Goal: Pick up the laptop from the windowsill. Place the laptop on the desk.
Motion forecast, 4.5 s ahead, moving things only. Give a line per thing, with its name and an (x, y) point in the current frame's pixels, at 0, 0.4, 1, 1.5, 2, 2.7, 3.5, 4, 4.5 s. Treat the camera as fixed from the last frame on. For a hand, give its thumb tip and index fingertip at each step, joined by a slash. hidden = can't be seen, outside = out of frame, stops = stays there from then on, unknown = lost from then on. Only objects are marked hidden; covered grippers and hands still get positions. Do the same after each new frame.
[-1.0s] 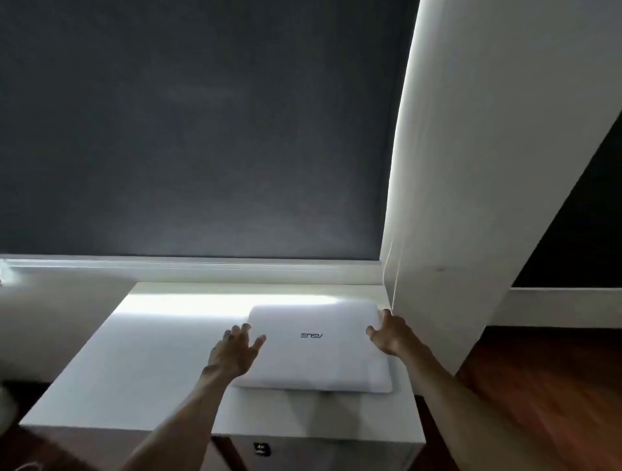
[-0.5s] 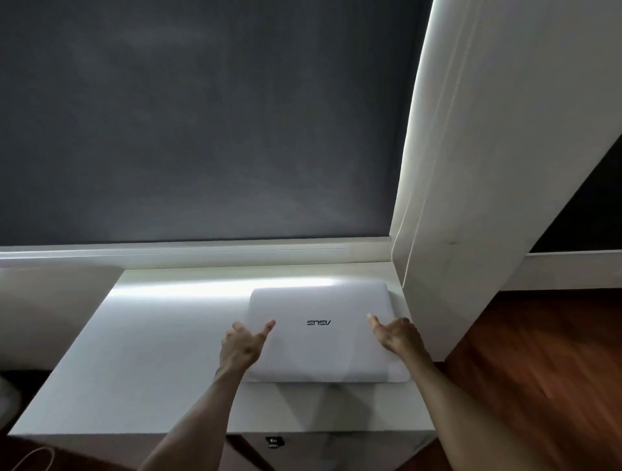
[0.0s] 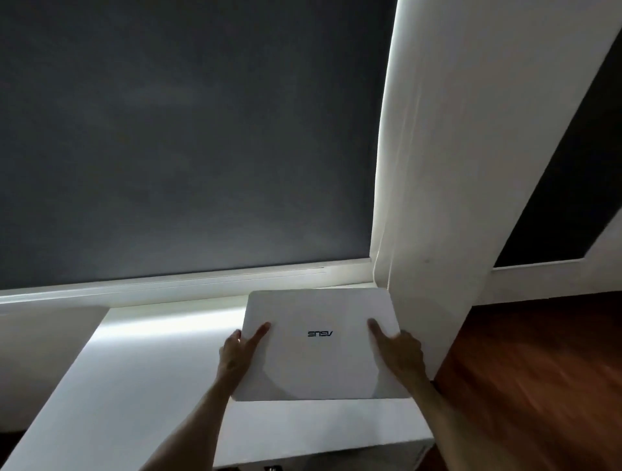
white ASUS laptop: (320, 342) (378, 291) outside outside hidden hidden outside outside outside
left hand: (266, 321)/(257, 341) (318, 265)/(307, 273) (598, 340)/(556, 332) outside outside outside outside outside outside
right hand: (370, 316)/(389, 340) (448, 273)/(459, 292) outside unknown

